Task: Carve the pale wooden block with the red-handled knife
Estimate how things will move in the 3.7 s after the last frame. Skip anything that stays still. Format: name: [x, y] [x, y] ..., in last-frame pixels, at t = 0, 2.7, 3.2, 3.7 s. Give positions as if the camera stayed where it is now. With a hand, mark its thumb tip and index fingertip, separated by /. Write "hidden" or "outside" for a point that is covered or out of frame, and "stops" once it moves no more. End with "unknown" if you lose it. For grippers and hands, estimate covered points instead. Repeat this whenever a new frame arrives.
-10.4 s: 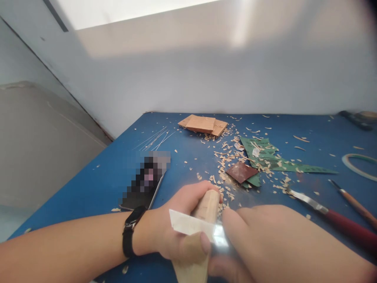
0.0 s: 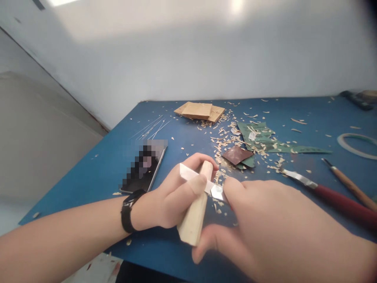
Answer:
pale wooden block: [196, 206] [187, 205] [193, 201] [193, 199]
left hand: [210, 176]/[218, 173] [196, 202]/[211, 168] [209, 232]/[217, 170] [207, 207]/[216, 166]

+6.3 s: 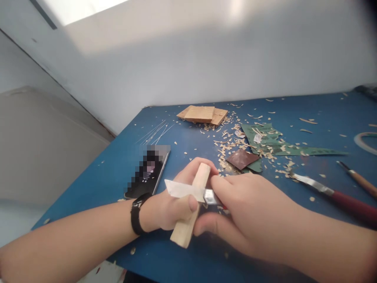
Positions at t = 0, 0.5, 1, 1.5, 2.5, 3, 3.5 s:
pale wooden block: [192, 206] [194, 208] [192, 209] [202, 214] [206, 218] [200, 217] [198, 224]
red-handled utility knife with wide blade: [214, 195] [213, 196] [219, 185] [217, 200] [223, 189] [222, 183] hidden
left hand: [201, 206]/[218, 176] [210, 187]/[218, 176] [201, 166]/[214, 178] [199, 199]/[217, 169] [208, 175]/[221, 190] [214, 174]/[207, 193] [218, 194]/[210, 195]

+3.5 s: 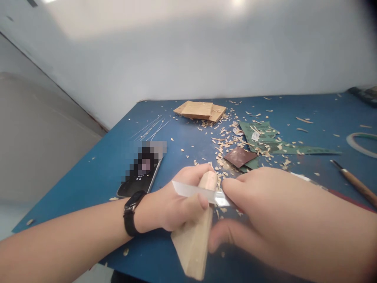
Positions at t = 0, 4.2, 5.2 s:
red-handled utility knife with wide blade: hidden [222, 192] [227, 179]

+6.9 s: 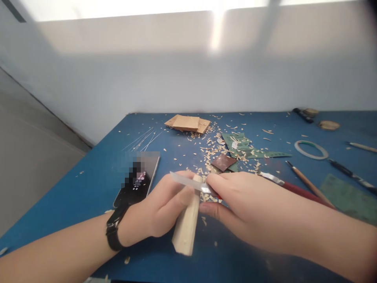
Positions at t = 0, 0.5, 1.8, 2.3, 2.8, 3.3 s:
red-handled utility knife with wide blade: [206, 189] [211, 189] [215, 188] [208, 188] [209, 183] [209, 179]
left hand: [197, 185]/[197, 201] [195, 186]/[199, 207] [204, 183]/[206, 199] [197, 178]/[196, 197] [204, 177]/[198, 193] [197, 172]/[196, 198]
right hand: [201, 203]/[217, 205] [201, 206]/[217, 201] [202, 203]/[224, 201] [199, 201]/[215, 199] [200, 192]/[214, 193] [195, 195]/[215, 192]

